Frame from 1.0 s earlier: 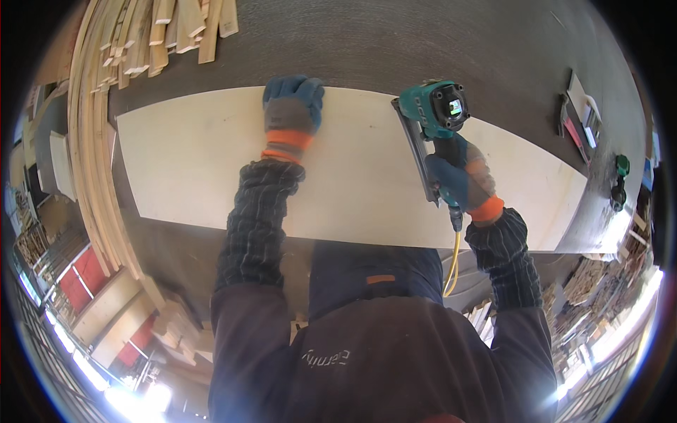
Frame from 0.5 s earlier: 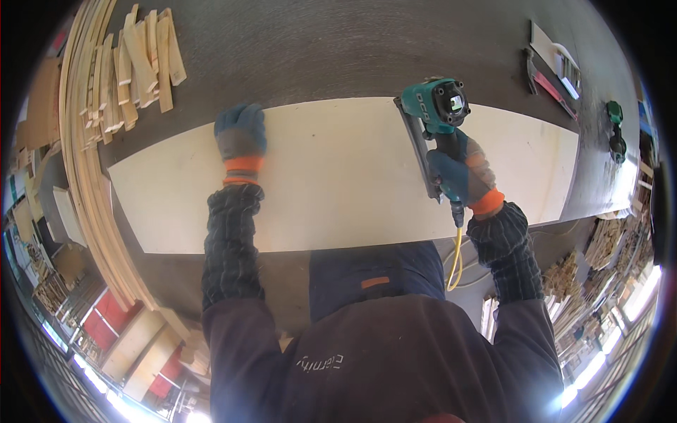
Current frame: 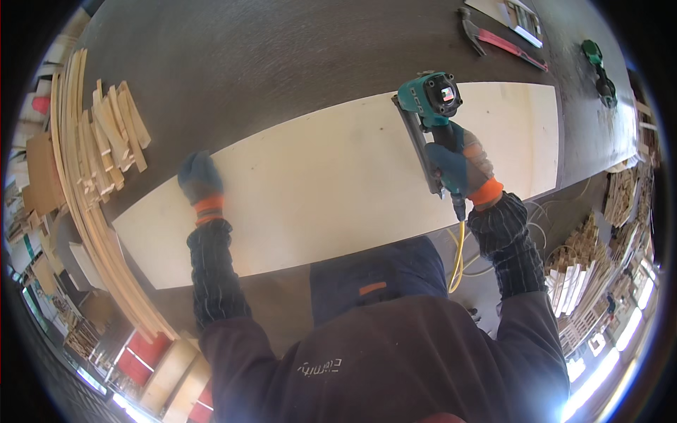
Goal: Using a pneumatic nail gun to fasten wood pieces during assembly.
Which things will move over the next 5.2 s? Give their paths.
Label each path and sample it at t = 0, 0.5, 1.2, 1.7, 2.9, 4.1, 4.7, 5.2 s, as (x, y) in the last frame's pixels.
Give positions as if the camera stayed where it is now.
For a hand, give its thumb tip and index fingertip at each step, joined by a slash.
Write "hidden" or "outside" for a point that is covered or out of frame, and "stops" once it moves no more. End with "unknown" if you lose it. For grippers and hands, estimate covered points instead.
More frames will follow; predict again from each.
teal pneumatic nail gun: (433, 118) (493, 105) (542, 108) (559, 108) (496, 136) (270, 197) (133, 236) (123, 233)
left hand: (214, 156)/(212, 149) (391, 73)/(389, 59) (380, 74)/(382, 61) (382, 74)/(384, 60) (227, 123)/(220, 119) (124, 210)/(128, 212) (124, 224)/(127, 224) (123, 226)/(125, 225)
right hand: (437, 150)/(431, 141) (494, 131)/(489, 126) (540, 127)/(534, 121) (556, 122)/(551, 120) (487, 163)/(491, 147) (271, 208)/(266, 184) (135, 256)/(140, 257) (125, 252)/(129, 252)

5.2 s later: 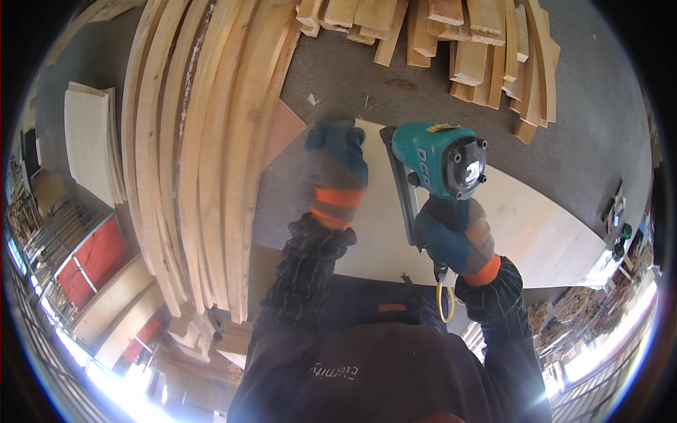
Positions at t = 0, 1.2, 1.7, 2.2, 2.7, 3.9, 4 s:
teal pneumatic nail gun: (438, 180) (470, 193) (503, 207) (532, 222) (550, 230) (563, 272) (560, 275)
left hand: (356, 132)/(356, 132) (354, 128)/(353, 130) (347, 128)/(347, 131) (321, 120)/(320, 118) (311, 115)/(301, 111) (279, 98)/(266, 91) (272, 98)/(262, 89)
right hand: (425, 221)/(428, 221) (458, 228)/(457, 221) (489, 236)/(488, 222) (522, 246)/(520, 228) (540, 251)/(536, 239) (553, 283)/(556, 270) (550, 286)/(553, 273)

